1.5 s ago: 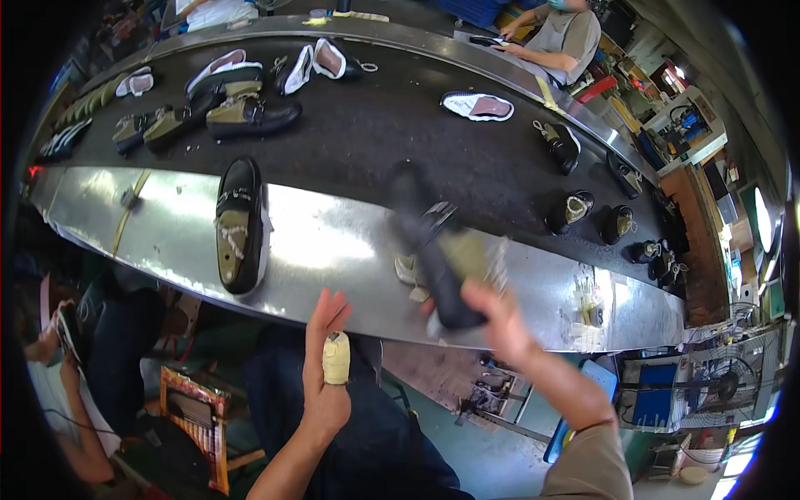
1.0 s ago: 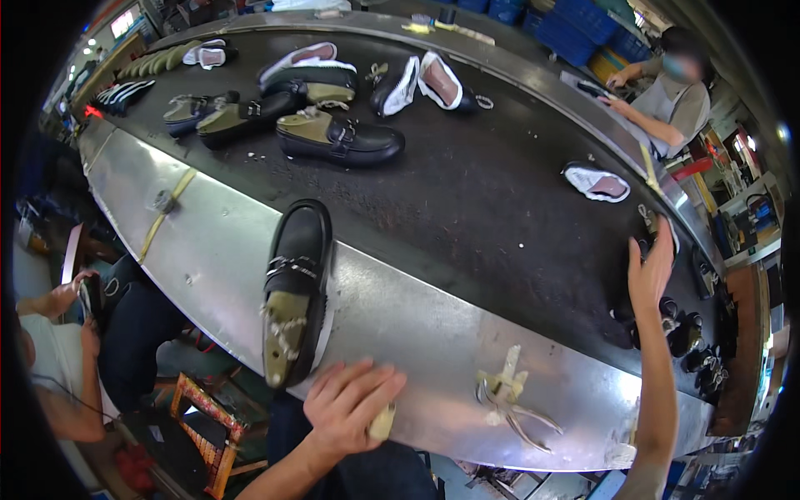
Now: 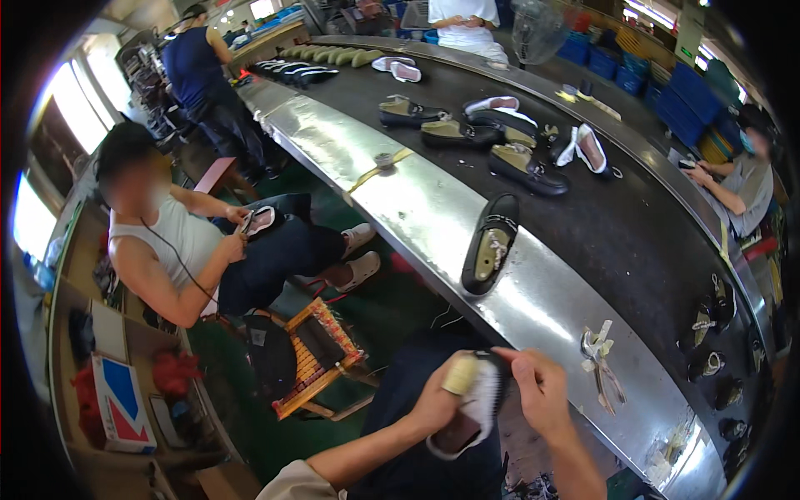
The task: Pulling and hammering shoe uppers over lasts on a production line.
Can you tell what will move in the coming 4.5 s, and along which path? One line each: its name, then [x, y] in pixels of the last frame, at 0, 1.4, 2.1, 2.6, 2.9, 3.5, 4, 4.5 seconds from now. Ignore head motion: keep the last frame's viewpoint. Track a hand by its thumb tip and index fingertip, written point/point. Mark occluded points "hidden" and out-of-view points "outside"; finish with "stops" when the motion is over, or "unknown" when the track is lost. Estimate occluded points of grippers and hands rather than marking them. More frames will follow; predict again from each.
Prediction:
black loafer on green last: [469, 404] [442, 417] [428, 417] [431, 416] [434, 418] [450, 416] [450, 419] [436, 415]
metal lasting pliers: [600, 366] [553, 390] [450, 409] [480, 403] [476, 386] [448, 443] [439, 446] [446, 446]
left hand: [470, 367]/[476, 355] [455, 404]/[448, 371] [429, 398]/[436, 373] [438, 389]/[447, 371] [438, 393]/[450, 372] [415, 409]/[424, 398] [415, 435]/[425, 424] [422, 413]/[439, 428]
right hand: [506, 368]/[504, 353] [546, 400]/[535, 392] [438, 428]/[447, 429] [454, 428]/[462, 420] [452, 407]/[463, 407] [473, 459]/[472, 454] [464, 465]/[461, 457] [436, 463]/[448, 465]

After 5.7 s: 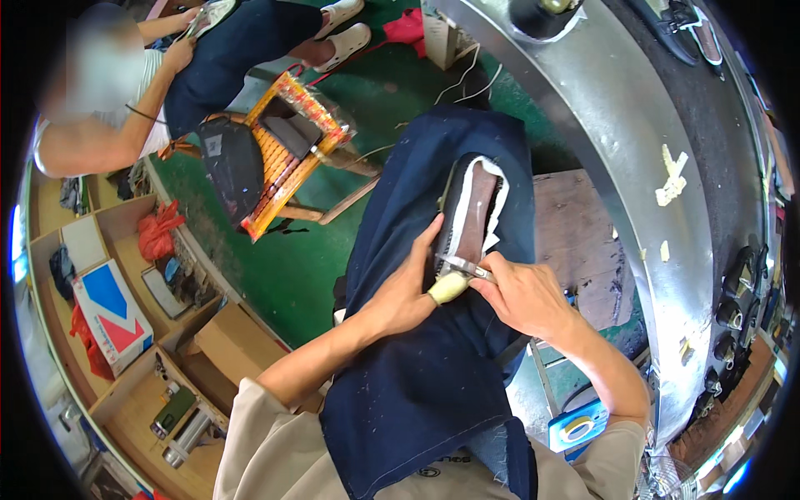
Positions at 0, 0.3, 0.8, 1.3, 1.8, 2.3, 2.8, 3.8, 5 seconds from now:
black loafer on green last: [472, 221] [471, 222] [461, 218] [431, 266] [410, 226] [482, 238] [477, 229] [472, 226] [453, 219]
metal lasting pliers: [472, 269] [491, 212] [486, 197] [536, 194] [501, 238] [493, 260] [481, 249] [499, 237] [542, 235]
left hand: [454, 273]/[437, 212] [445, 219]/[443, 192] [449, 204]/[436, 153] [421, 276]/[458, 227] [329, 163]/[361, 153] [449, 216]/[456, 191] [459, 242]/[441, 186] [458, 225]/[448, 173] [421, 177]/[447, 173]
right hand: [478, 279]/[494, 270] [488, 239]/[509, 232] [480, 224]/[501, 223] [512, 211]/[517, 204] [488, 258]/[490, 244] [487, 277]/[479, 271] [477, 265]/[497, 263] [494, 247]/[495, 248] [542, 226]/[536, 234]

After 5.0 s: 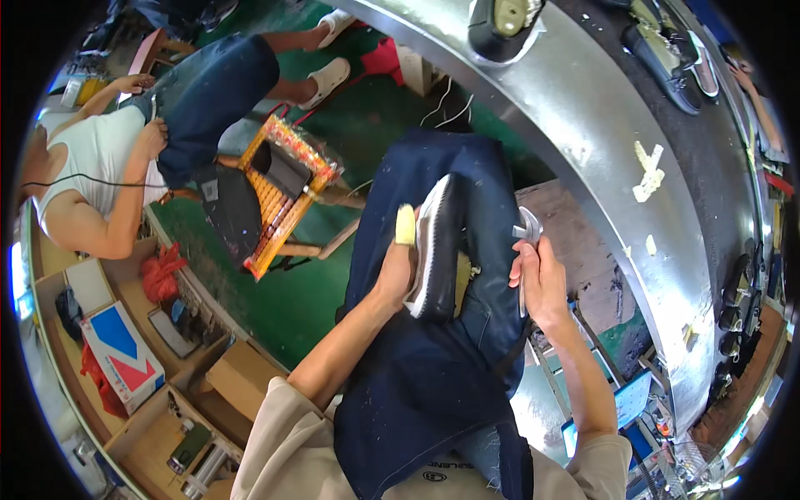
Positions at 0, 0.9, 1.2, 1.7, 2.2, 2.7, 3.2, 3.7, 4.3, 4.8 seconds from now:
black loafer on green last: [438, 247] [517, 197] [704, 194] [734, 212] stops
black loafer on green last: [505, 27] [505, 27] [505, 27] [511, 33] [464, 251] [469, 258] [466, 252] [457, 252] [466, 254] [466, 256]
metal lasting pliers: [526, 250] [634, 183] [634, 183] [634, 183] [634, 183] [628, 169] [501, 202] [515, 214] [482, 253] [473, 254]
left hand: [404, 211]/[429, 202] [453, 193]/[469, 168] [438, 146]/[414, 96] [499, 113]/[447, 52] [421, 234]/[438, 234] [451, 197]/[459, 167] [433, 213]/[442, 185] [431, 210]/[441, 188] [435, 229]/[437, 189] [436, 219]/[449, 192]
right hand: [526, 241]/[522, 249] [501, 270]/[531, 210] [709, 214]/[700, 204] [638, 182]/[649, 172] [439, 337]/[452, 337] [620, 188]/[636, 169] [478, 236]/[495, 206] [495, 235]/[494, 236] [469, 269]/[473, 269] [461, 280]/[473, 278]

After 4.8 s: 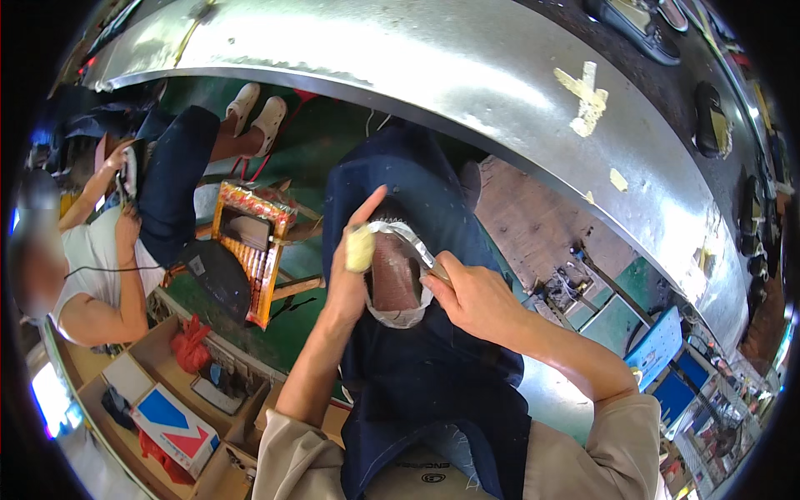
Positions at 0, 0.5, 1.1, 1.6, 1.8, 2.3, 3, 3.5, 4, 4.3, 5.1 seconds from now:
black loafer on green last: [396, 266] [402, 270] [373, 290] [388, 344] [384, 254] [390, 250] [397, 246] [390, 254] [394, 250] [398, 245] [411, 264]
metal lasting pliers: [422, 254] [470, 237] [465, 253] [453, 261] [468, 244] [414, 282] [427, 280] [408, 295] [417, 302] [423, 299] [421, 246]
left hand: [380, 231]/[386, 200] [392, 233]/[394, 201] [393, 311]/[387, 270] [416, 360]/[416, 348] [381, 242]/[360, 202] [399, 235]/[381, 187] [394, 248]/[396, 221] [378, 281]/[399, 262] [391, 251]/[418, 254] [400, 277]/[400, 259] [395, 252]/[384, 215]
right hand: [426, 280]/[440, 273] [465, 269]/[465, 258] [455, 283]/[455, 280] [448, 283]/[443, 285] [465, 258]/[462, 264] [454, 284]/[440, 272] [478, 280]/[464, 259] [418, 304]/[434, 293] [431, 316]/[454, 309] [440, 310]/[460, 312] [434, 266]/[456, 256]

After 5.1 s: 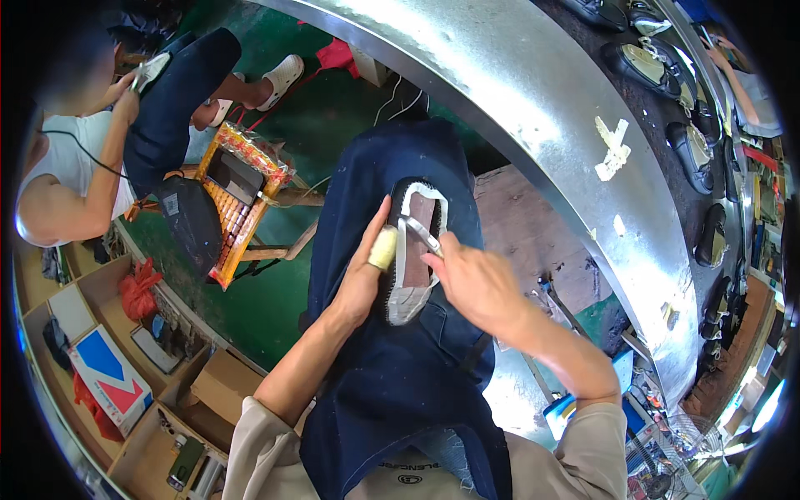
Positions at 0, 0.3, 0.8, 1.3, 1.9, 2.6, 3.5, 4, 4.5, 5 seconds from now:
black loafer on green last: [414, 252] [404, 247] [378, 252] [343, 254] [416, 251] [402, 247] [400, 252] [405, 248] [405, 248] [409, 229]
metal lasting pliers: [425, 237] [436, 235] [449, 211] [451, 220] [429, 264] [413, 260] [445, 297] [442, 261] [447, 233] [485, 236]
left hand: [390, 238]/[385, 200] [391, 236]/[377, 188] [380, 271]/[364, 212] [275, 235]/[287, 217] [382, 230]/[389, 209] [380, 247]/[384, 218] [404, 286]/[359, 221] [372, 230]/[371, 202] [414, 245]/[384, 204] [357, 219]/[396, 218]
right hand: [428, 261]/[450, 256] [433, 260]/[444, 258] [444, 227]/[446, 234] [438, 227]/[431, 227] [440, 287]/[439, 276] [436, 280]/[444, 271] [449, 322]/[467, 317] [437, 265]/[444, 277] [446, 259]/[449, 254] [487, 240]/[475, 242]

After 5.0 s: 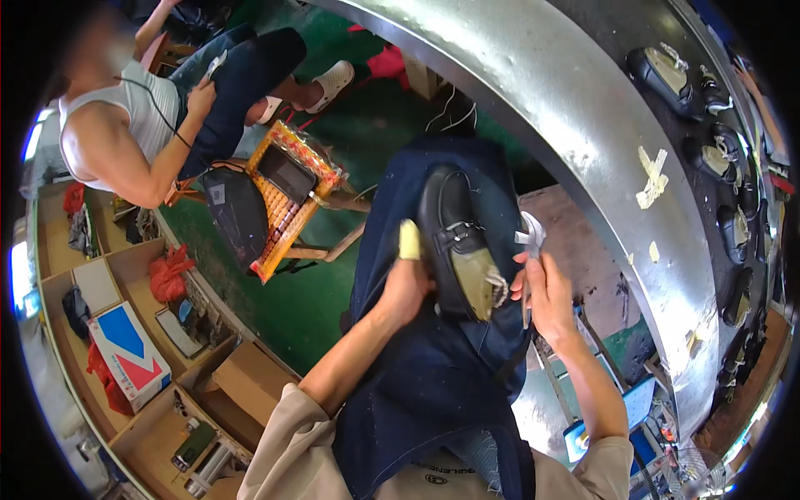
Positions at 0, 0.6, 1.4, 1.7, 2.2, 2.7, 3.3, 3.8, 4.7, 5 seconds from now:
black loafer on green last: [458, 244] [436, 245] [626, 23] [637, 25] stops
black loafer on green last: [714, 94] [714, 94] [714, 94] [723, 98] [683, 59] [543, 41] [525, 31] stops
black loafer on green last: [731, 136] [731, 136] [731, 136] [731, 136] [731, 136] [735, 176] [669, 187] [454, 260] [446, 262] [444, 272]
metal lasting pliers: [529, 256] [624, 174] [624, 174] [624, 174] [624, 174] [624, 174] [616, 168] [610, 164] [482, 261] [479, 305]
left hand: [406, 230]/[442, 231] [400, 213]/[447, 225] [497, 137]/[492, 92] [474, 121]/[483, 89] [479, 103]/[470, 51] [503, 98]/[479, 51] [489, 123]/[513, 114] [413, 180]/[441, 171] [444, 225]/[446, 191] [426, 182]/[464, 196]
right hand: [529, 260]/[517, 261] [586, 222]/[580, 206] [614, 29]/[623, 34] [693, 82]/[707, 91] [716, 108]/[706, 96] [716, 187]/[727, 168] [694, 150]/[670, 118] [613, 191]/[627, 175] [490, 287]/[472, 283] [469, 330]/[471, 317]

